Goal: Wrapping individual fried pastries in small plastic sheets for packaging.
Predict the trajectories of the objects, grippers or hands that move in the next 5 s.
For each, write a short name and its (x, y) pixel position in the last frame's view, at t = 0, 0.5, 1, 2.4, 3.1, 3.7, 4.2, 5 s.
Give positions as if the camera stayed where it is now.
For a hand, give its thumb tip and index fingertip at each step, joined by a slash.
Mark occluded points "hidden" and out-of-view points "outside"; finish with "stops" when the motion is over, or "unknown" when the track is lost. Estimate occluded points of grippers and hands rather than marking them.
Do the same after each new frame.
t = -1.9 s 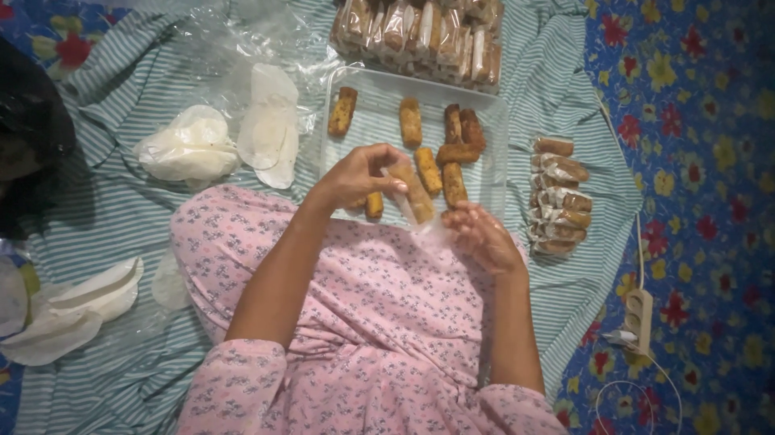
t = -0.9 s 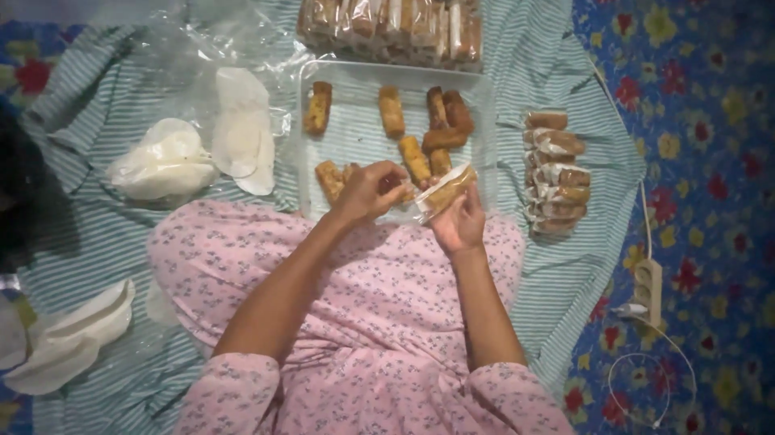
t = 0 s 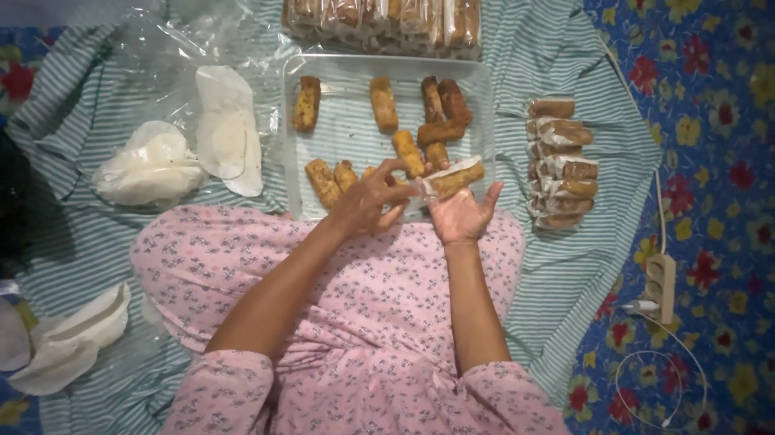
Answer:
left hand: (403, 203)/(412, 196) (402, 207)/(409, 204) (408, 214)/(409, 207) (409, 206)/(432, 190) (410, 211)/(432, 190) (418, 218)/(433, 191) (421, 225)/(434, 194) (423, 225)/(433, 201)
right hand: (500, 184)/(458, 158) (494, 179)/(455, 158) (492, 180)/(456, 162) (495, 189)/(457, 162) (463, 182)/(454, 166) (465, 181)/(450, 169) (471, 182)/(455, 167) (480, 183)/(456, 169)

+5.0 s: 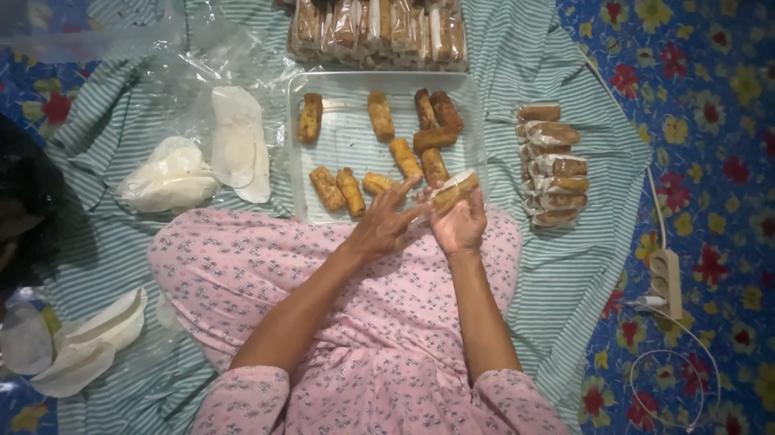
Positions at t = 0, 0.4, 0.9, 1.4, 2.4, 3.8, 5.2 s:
left hand: (425, 230)/(435, 206) (426, 231)/(435, 205) (425, 229)/(435, 204) (416, 221)/(431, 197) (412, 218)/(426, 201) (428, 230)/(432, 216) (429, 232)/(437, 206)
right hand: (482, 187)/(457, 174) (476, 184)/(452, 172) (448, 192)/(456, 180) (449, 191)/(452, 179) (459, 189)/(459, 177) (456, 189)/(460, 177) (448, 192)/(451, 180)

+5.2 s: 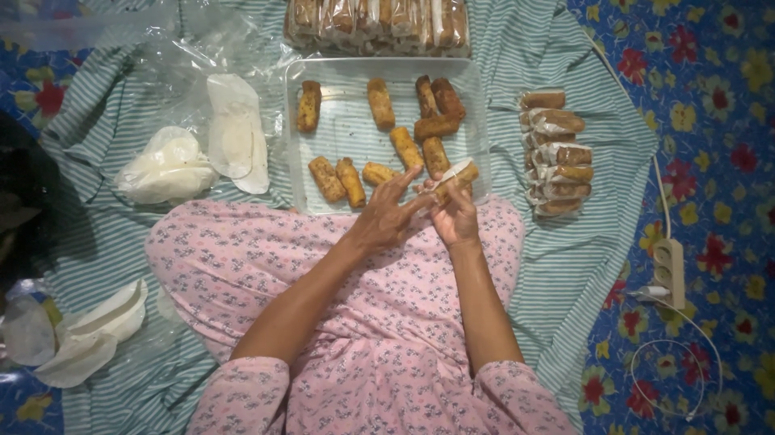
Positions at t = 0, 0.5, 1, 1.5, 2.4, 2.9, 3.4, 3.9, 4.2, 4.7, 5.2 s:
left hand: (428, 223)/(437, 196) (426, 219)/(434, 200) (425, 220)/(432, 207) (423, 225)/(415, 216) (416, 208)/(415, 200) (422, 207)/(419, 199) (422, 213)/(418, 195) (424, 215)/(418, 199) (424, 209)/(417, 207) stops
right hand: (449, 182)/(451, 169) (448, 184)/(454, 168) (448, 186)/(464, 171) (448, 187)/(453, 170) (454, 187)/(465, 173) (444, 184)/(453, 167) (435, 194)/(463, 164) (432, 197)/(454, 179) (441, 197)/(460, 179) (435, 216)/(454, 176) (436, 212)/(453, 179)

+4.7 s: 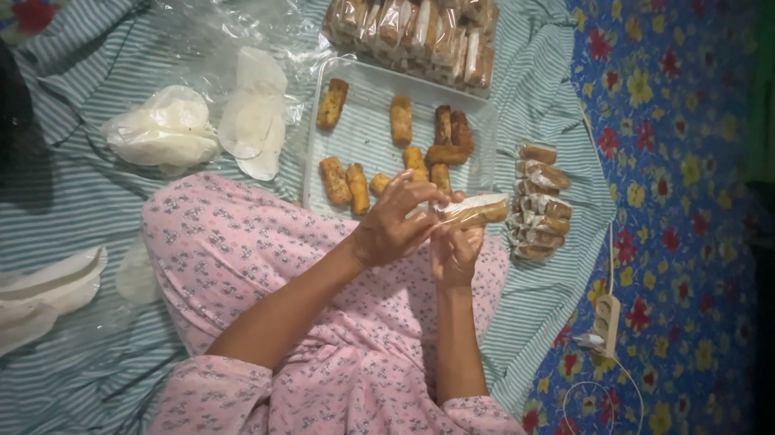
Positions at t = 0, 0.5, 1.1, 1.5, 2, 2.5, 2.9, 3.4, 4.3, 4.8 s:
fried pastry in clear plastic wrapper: (476, 211) (473, 212) (487, 214) (483, 214) (485, 215) (477, 217) (477, 216) (472, 214) (467, 216) (460, 217)
left hand: (443, 222)/(437, 218) (443, 224)/(438, 223) (426, 219)/(432, 224) (434, 219)/(429, 213) (429, 219)/(423, 221) (435, 226)/(433, 221) (432, 226)/(433, 223) (428, 236)/(431, 224) (425, 239)/(429, 228) (421, 246)/(427, 234)
right hand: (442, 231)/(467, 197) (443, 227)/(465, 200) (457, 224)/(480, 204) (454, 231)/(475, 208) (464, 232)/(483, 210) (448, 230)/(475, 196) (452, 227)/(479, 191) (451, 230)/(468, 195) (449, 238)/(462, 197) (475, 214)/(458, 197)

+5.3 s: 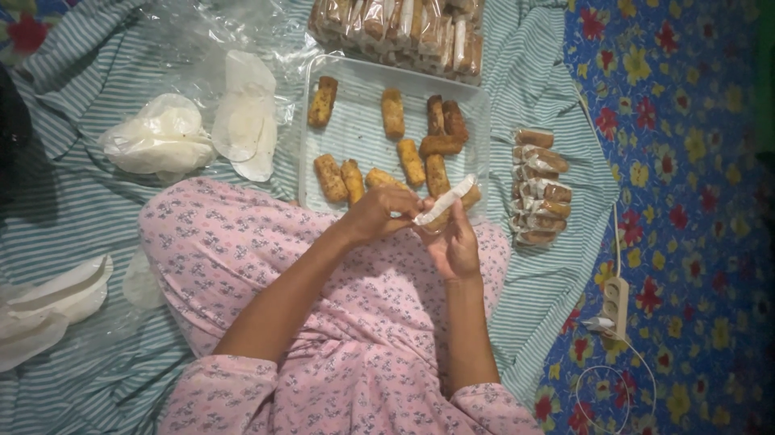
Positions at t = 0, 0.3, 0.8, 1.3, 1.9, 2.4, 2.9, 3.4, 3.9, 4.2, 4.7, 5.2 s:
fried pastry in clear plastic wrapper: (449, 205) (450, 205) (485, 205) (489, 209) (487, 211) (484, 210) stops
left hand: (419, 223)/(418, 222) (419, 222)/(418, 220) (417, 197)/(412, 197) (429, 213)/(428, 194) (433, 222)/(431, 206) (436, 224)/(437, 218) (440, 228)/(438, 223) (430, 220)/(440, 204) (438, 233)/(441, 208) (440, 235)/(439, 216) (429, 216)/(441, 202) (440, 224)/(446, 208)
right hand: (462, 200)/(440, 195) (463, 199)/(440, 193) (501, 199)/(489, 191) (511, 206)/(500, 197) (515, 212)/(500, 197) (514, 211)/(497, 196) (517, 214)/(501, 201) (519, 222)/(501, 199) stops

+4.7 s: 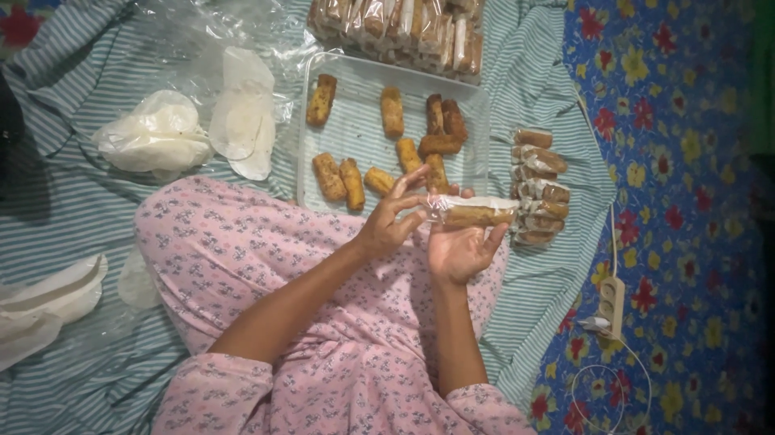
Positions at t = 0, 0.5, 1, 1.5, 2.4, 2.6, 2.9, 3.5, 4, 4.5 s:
left hand: (429, 213)/(440, 199) (439, 222)/(445, 206) (436, 220)/(445, 204) (439, 226)/(447, 199) (441, 236)/(450, 202) (443, 237)/(450, 202) (442, 240)/(450, 203) (442, 241)/(453, 210) (442, 245)/(453, 217) (441, 244)/(452, 219)

